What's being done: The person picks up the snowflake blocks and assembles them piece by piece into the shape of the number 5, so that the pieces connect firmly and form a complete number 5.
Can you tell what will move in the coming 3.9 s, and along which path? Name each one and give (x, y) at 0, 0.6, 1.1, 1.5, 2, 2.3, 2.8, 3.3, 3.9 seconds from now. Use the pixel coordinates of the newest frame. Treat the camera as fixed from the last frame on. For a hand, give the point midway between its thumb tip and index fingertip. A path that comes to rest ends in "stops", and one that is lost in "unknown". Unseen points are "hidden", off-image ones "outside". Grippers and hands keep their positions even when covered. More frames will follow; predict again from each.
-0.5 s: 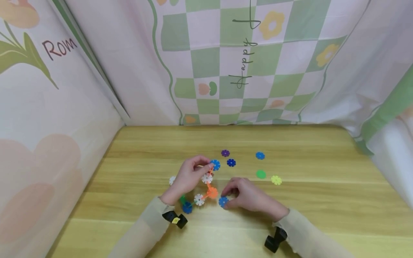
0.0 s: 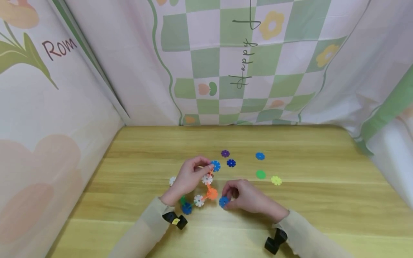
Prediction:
light blue snowflake block: (224, 202) (229, 173) (228, 165) (228, 166) (228, 167) (228, 169) (229, 170) (227, 164) (226, 163)
right hand: (231, 203) (235, 177) (235, 168) (238, 169) (235, 169) (236, 169) (237, 171) (240, 164) (238, 161)

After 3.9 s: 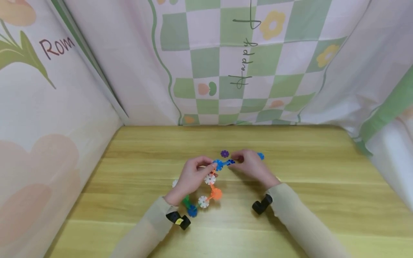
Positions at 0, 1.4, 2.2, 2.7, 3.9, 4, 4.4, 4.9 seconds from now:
multicolored snowflake block chain: (210, 179) (210, 179) (210, 180) (210, 180) (219, 183) (219, 183) (217, 184) (215, 184)
dark blue snowflake block: (231, 163) (232, 156) (233, 161) (233, 162) (228, 156) (227, 156) (225, 156) (221, 156)
left hand: (225, 165) (224, 165) (224, 166) (225, 166) (227, 160) (229, 159) (230, 158) (225, 156)
right hand: (238, 161) (241, 155) (242, 160) (242, 161) (238, 154) (237, 154) (237, 149) (235, 150)

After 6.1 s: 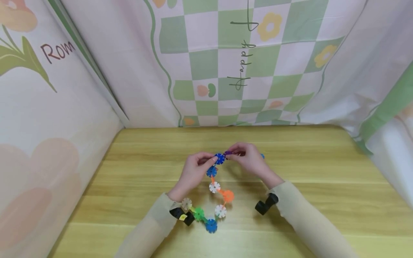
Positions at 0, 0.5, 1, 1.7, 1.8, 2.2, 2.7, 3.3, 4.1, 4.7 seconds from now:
right hand: (236, 154) (238, 154) (239, 159) (239, 162) (239, 162) (240, 161) (239, 161) (249, 152) (269, 173) (267, 175)

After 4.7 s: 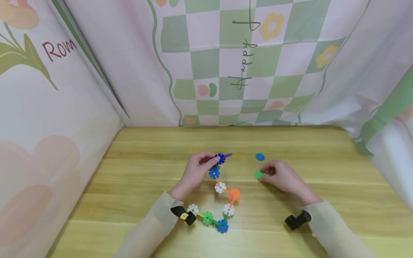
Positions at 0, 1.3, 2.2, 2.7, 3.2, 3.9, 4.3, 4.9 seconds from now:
green snowflake block: (259, 175) (243, 156) (237, 154) (237, 156) (236, 152) (232, 151) (229, 153) (225, 153)
left hand: (227, 159) (227, 160) (230, 160) (231, 161) (230, 160) (227, 157) (234, 154) (230, 153)
right hand: (268, 175) (252, 156) (247, 154) (246, 155) (246, 151) (244, 150) (241, 151) (253, 154)

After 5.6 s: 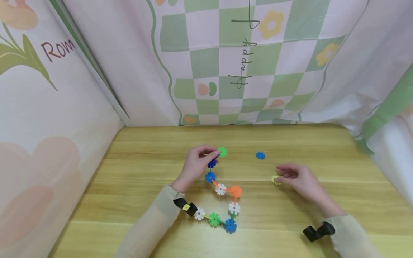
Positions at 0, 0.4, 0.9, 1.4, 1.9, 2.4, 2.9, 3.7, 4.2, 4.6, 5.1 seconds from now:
yellow snowflake block: (275, 180) (276, 179) (272, 176) (250, 162) (233, 153) (230, 152) (230, 152) (230, 154) (231, 152) (232, 151) (234, 149)
right hand: (284, 172) (285, 178) (281, 173) (261, 161) (245, 154) (243, 153) (240, 153) (241, 155) (240, 153) (241, 152) (244, 151)

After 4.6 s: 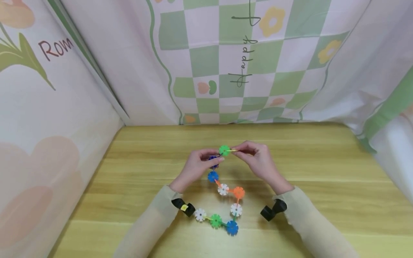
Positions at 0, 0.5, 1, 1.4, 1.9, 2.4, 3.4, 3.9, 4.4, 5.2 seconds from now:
light blue snowflake block: (261, 155) (261, 155) (261, 155) (261, 155) (261, 153) (258, 153) (240, 148) stops
left hand: (231, 157) (233, 155) (230, 150) (226, 150) (225, 150) (226, 150) (227, 150) stops
right hand: (242, 151) (244, 150) (246, 148) (268, 144) (268, 153) (267, 150) (251, 146) stops

